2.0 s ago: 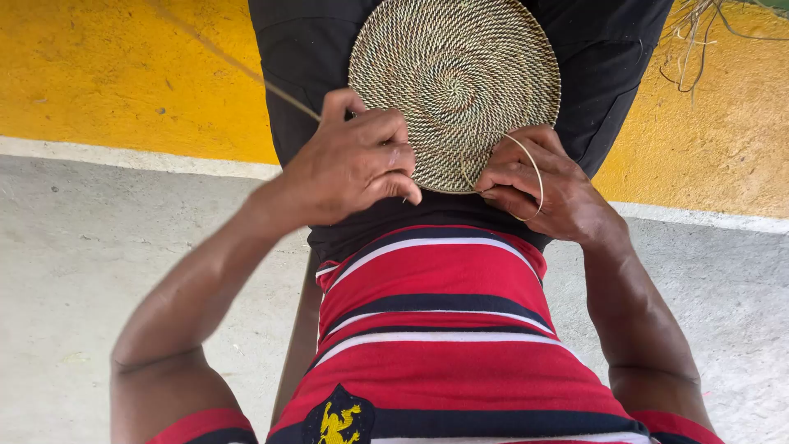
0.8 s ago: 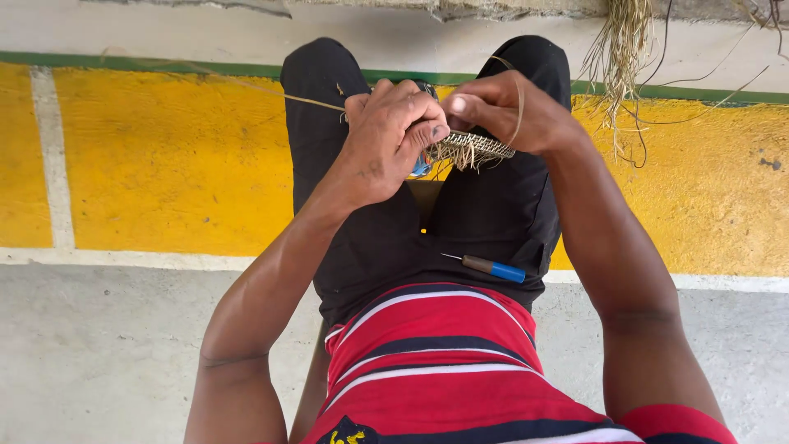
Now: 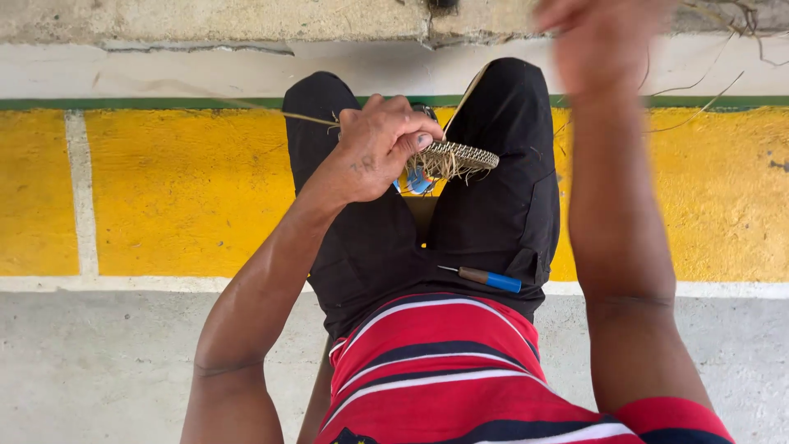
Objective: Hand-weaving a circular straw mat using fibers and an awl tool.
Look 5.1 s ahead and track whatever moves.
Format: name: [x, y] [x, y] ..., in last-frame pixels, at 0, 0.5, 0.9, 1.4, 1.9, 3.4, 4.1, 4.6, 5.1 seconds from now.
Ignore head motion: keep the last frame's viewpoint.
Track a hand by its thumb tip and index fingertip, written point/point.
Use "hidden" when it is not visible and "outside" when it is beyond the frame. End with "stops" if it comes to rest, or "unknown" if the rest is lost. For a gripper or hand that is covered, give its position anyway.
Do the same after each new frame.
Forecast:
thin pale weaving fiber: [469, 91] [454, 106] [520, 65] [519, 82] [524, 186] hidden [489, 42] [496, 171] [443, 106]
right hand: outside/[592, 1] [473, 145]/[486, 125] [454, 160]/[463, 152] [448, 165]/[456, 157] [462, 145]/[452, 135] unknown

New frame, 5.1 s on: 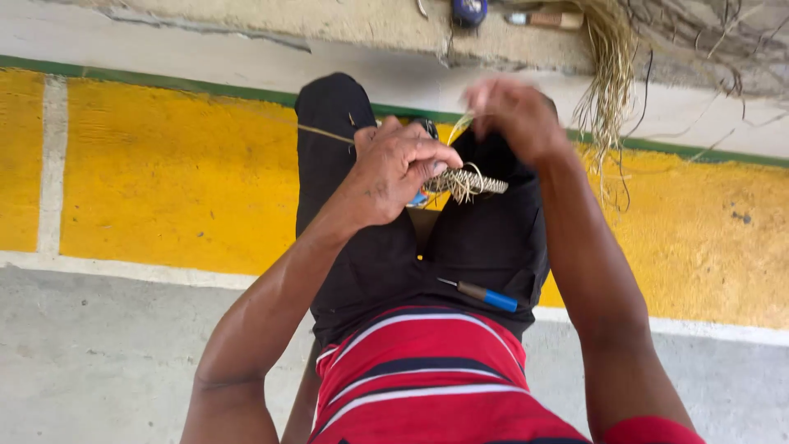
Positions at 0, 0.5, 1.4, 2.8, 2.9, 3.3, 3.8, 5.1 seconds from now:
thin pale weaving fiber: [459, 128] [455, 102] [494, 76] [477, 116] [471, 109] [452, 106] [452, 78] [501, 106]
left hand: [442, 166]/[456, 164] [444, 163]/[456, 166] [432, 164]/[448, 163] [438, 165]/[451, 166] [435, 169]/[450, 169] [429, 170]/[446, 170] stops
right hand: [478, 92]/[472, 96] [466, 37]/[478, 66] [463, 166]/[470, 149] [454, 135]/[445, 142] [449, 113]/[454, 124] [466, 22]/[477, 49] [471, 146]/[486, 124] [458, 169]/[465, 162]

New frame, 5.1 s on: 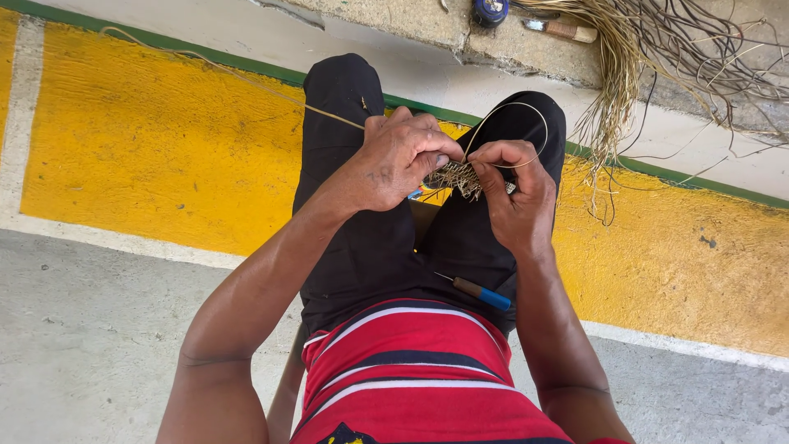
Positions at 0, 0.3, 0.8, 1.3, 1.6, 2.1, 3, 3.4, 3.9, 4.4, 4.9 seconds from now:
round woven straw mat: [449, 175] [445, 177] [446, 179] [457, 171] [465, 167] [462, 171] [463, 161] [451, 167] [447, 168] [448, 169] [460, 168]
thin pale weaving fiber: [528, 106] [520, 133] [515, 146] [471, 220] [457, 196] [440, 192] [527, 73] [507, 100] [506, 118] [489, 153] [446, 234]
left hand: [442, 160]/[460, 162] [439, 162]/[458, 163] [438, 174]/[460, 170] [439, 182]/[460, 179] [444, 176]/[456, 175] [441, 176]/[449, 172] [436, 159]/[448, 156] [439, 163]/[448, 158] [436, 167]/[448, 164] [437, 175]/[450, 164] [433, 193]/[447, 190]
right hand: [475, 164]/[484, 158] [461, 174]/[471, 168] [453, 185]/[464, 180] [450, 185]/[440, 176] [471, 114]/[466, 117] [433, 156]/[448, 172] [543, 106]/[532, 97] [459, 178]/[464, 165] [456, 183]/[461, 170] [448, 197]/[450, 185] [440, 184]/[436, 180]

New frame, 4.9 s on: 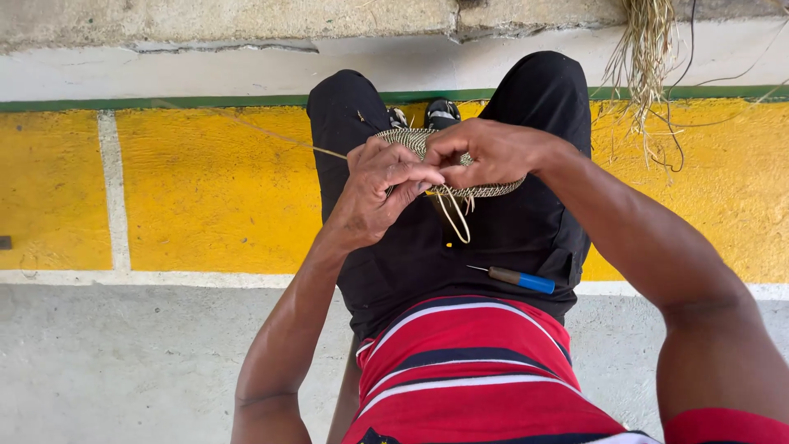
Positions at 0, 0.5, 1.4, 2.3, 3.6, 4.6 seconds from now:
round woven straw mat: [449, 160] [448, 165] [448, 178] [442, 184] [454, 190] [460, 194]
thin pale weaving fiber: [461, 224] [443, 190] [438, 160] [435, 236] [463, 248] hidden
left hand: [429, 190]/[441, 185] [430, 183]/[438, 180] [427, 213]/[429, 201] [437, 266]/[435, 257] [385, 261]/[383, 252] [420, 258]/[413, 249]
right hand: [443, 177]/[440, 174] [431, 138]/[419, 114] [450, 111]/[464, 123] [459, 271]/[454, 254] [486, 277]/[472, 263] [474, 278]/[454, 261]

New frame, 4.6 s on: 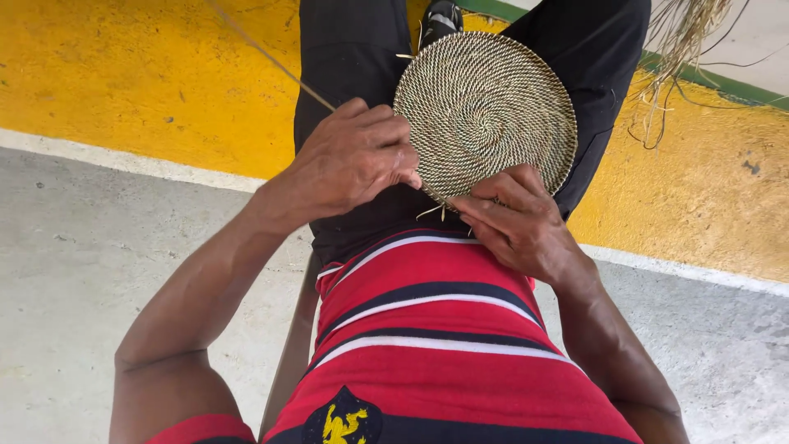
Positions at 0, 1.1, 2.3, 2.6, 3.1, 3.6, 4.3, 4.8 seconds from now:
round woven straw mat: [485, 121] [503, 118] [459, 117] [464, 111] [497, 78] [500, 76] [504, 73] [495, 96]
thin pale weaving fiber: hidden [573, 73] [442, 186] [486, 138] outside outside outside [597, 15]
left hand: [417, 189]/[411, 176] [419, 136]/[402, 120] [424, 220]/[418, 206] [445, 198]/[439, 182] [511, 48]/[534, 46] [506, 52]/[485, 47] [512, 48]/[486, 46] [496, 94]/[476, 91]
right hand: [468, 223]/[455, 200] [532, 190]/[547, 165] [444, 178]/[441, 165] [503, 155]/[495, 155] [611, 93]/[647, 57] [601, 45]/[624, 32] [576, 49]/[600, 39] [528, 116]/[542, 106]

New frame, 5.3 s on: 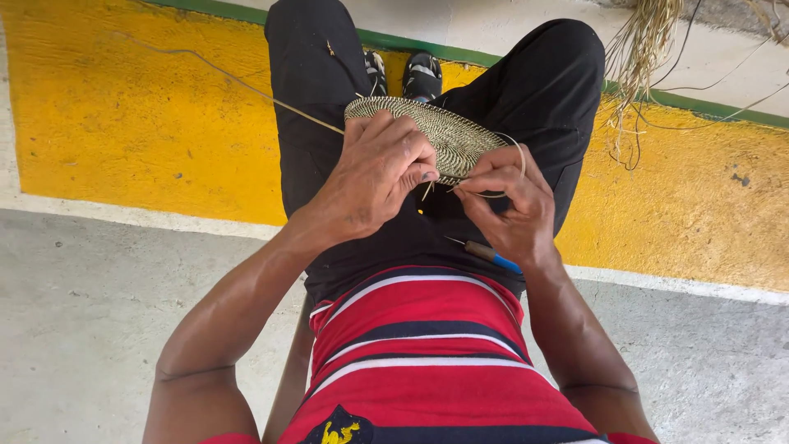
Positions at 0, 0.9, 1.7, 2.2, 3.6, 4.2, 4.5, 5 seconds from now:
round woven straw mat: [432, 141] [428, 131] [435, 133] [442, 124] [440, 127] [449, 129] [443, 124] [434, 123]
thin pale weaving fiber: [518, 148] [514, 159] [484, 63] [459, 70] [522, 60] [502, 157] [465, 60] [454, 60]
left hand: [437, 179]/[427, 169] [438, 172]/[425, 163] [447, 130]/[444, 130] [451, 131]/[440, 135] [456, 117]/[463, 120] [449, 123]/[465, 128] [450, 119]/[460, 123] [445, 116]/[459, 121]
right hand: [460, 191]/[472, 181] [474, 182]/[478, 180] [472, 87]/[462, 87] outside [480, 127]/[495, 117] [467, 106]/[453, 95] [470, 47]/[468, 51] [456, 4]/[475, 39]

